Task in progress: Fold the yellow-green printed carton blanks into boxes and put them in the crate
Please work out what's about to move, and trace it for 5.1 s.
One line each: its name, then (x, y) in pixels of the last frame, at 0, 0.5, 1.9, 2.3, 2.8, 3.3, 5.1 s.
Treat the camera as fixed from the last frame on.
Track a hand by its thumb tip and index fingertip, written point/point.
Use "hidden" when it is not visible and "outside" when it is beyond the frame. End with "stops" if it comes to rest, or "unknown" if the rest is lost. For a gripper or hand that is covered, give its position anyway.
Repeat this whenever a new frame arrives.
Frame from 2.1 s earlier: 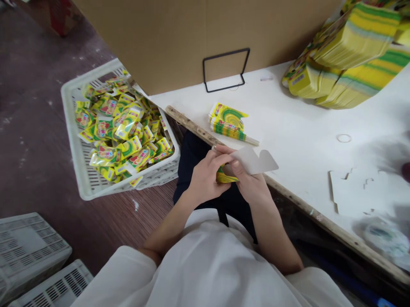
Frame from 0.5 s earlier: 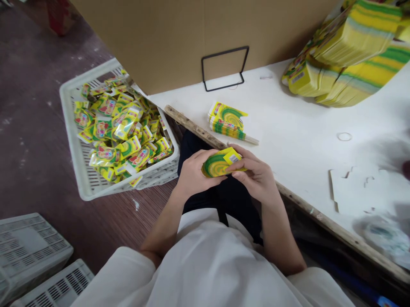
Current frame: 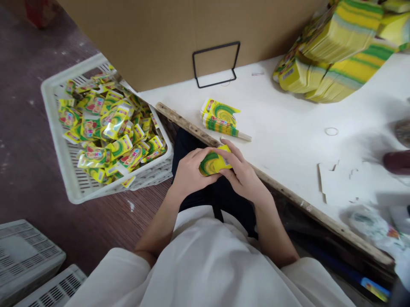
yellow-green carton: (215, 161) (186, 148) hidden hidden hidden hidden hidden
yellow-green carton: (222, 113) (222, 113) (201, 154) (209, 160) (218, 168) (207, 161) hidden
left hand: (218, 172)/(216, 152) (191, 159)/(176, 139) (190, 150)/(192, 149) (216, 182)/(208, 147) (219, 178)/(215, 159) (210, 172)/(204, 154) unknown
right hand: (221, 168)/(212, 150) (217, 156)/(223, 134) (216, 158)/(215, 157) (212, 169)/(205, 164) (214, 164)/(210, 143) (214, 165)/(203, 152) (208, 127)/(211, 121)

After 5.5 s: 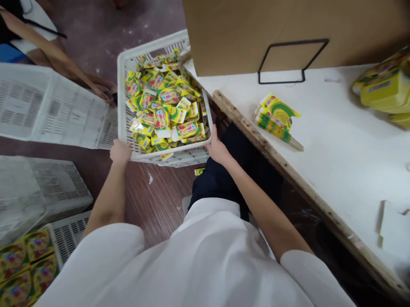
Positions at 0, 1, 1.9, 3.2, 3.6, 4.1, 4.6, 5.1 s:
white plastic crate: (164, 102) (153, 107) (133, 65) hidden hidden hidden hidden hidden
left hand: (135, 141)/(124, 144) (124, 150)/(119, 151) (141, 184)/(139, 183) (196, 183)/(195, 184) (188, 188)/(187, 188) (188, 192)/(188, 192) (194, 188)/(191, 188) (191, 191)/(192, 193)
right hand: (205, 144)/(212, 125) (199, 145)/(207, 127) (189, 118)/(185, 111) (218, 104)/(216, 87) stops

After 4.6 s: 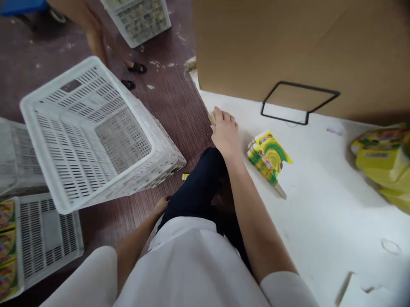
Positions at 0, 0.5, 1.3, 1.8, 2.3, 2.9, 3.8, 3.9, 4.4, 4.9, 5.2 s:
white plastic crate: (90, 136) (90, 136) (90, 136) (90, 136) (90, 136) (90, 136) (104, 135) (109, 130) (141, 116) (147, 114) (152, 114)
small folded yellow-green box: (186, 177) (186, 177) (186, 177) (187, 180) (188, 183) (123, 151) (177, 115) stops

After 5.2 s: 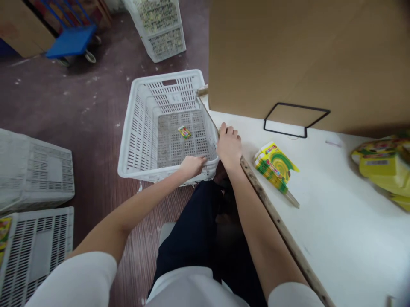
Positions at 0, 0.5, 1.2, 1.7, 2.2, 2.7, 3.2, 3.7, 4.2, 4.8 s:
white plastic crate: (170, 128) (170, 127) (173, 127) (182, 135) (199, 162) (206, 173) stops
yellow-green carton: (281, 163) (281, 163) (281, 163) (281, 159) (280, 158) (283, 156) (293, 163) (300, 181) (198, 213) (193, 202)
left hand: (202, 165)/(203, 164) (209, 158)/(209, 154) (211, 158)/(207, 155) (212, 159)/(206, 155) (222, 178)/(220, 159) (218, 238)/(217, 229) (221, 236)/(219, 234) (225, 227)/(222, 215) (194, 215)/(203, 196) (191, 197)/(199, 193)
right hand: (222, 139)/(223, 124) (222, 137)/(223, 123) (282, 174)/(291, 170) (281, 172)/(287, 167) (286, 171)/(288, 165) (294, 167)/(290, 164) (301, 179)/(300, 177) (296, 207)/(295, 202) (207, 221)/(209, 223) (198, 214)/(200, 214)

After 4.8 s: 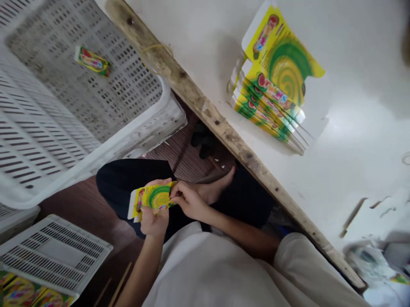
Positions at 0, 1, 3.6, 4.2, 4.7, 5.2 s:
yellow-green carton: (154, 200) (154, 197) hidden hidden (60, 97) (60, 97)
yellow-green carton: (285, 64) (285, 64) (127, 269) (180, 218) (214, 229) (217, 227)
left hand: (142, 205)/(158, 183) (145, 192)/(159, 180) unknown
right hand: (172, 198)/(173, 200) (170, 195)/(172, 195) (123, 258)/(122, 258) (185, 219)/(186, 211) (206, 233)/(188, 233) (226, 216)/(216, 206)

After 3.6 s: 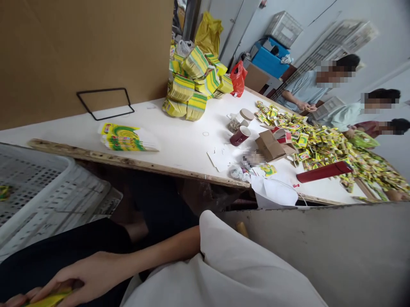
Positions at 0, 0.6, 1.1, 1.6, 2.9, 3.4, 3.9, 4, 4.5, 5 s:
yellow-green carton: (46, 299) (96, 221) (120, 208) (122, 205) (125, 200) outside outside stops
yellow-green carton: (123, 133) (123, 133) (123, 133) (123, 133) (123, 133) (124, 135) (84, 177) (73, 213) (98, 206) (108, 203)
right hand: outside (110, 226)/(111, 223) (123, 214)/(109, 224) (125, 191)/(117, 190) (131, 204)/(119, 193) (136, 143)/(137, 137) (118, 179)/(119, 174) (110, 212)/(112, 206) (114, 204)/(115, 205) (117, 202)/(118, 171)

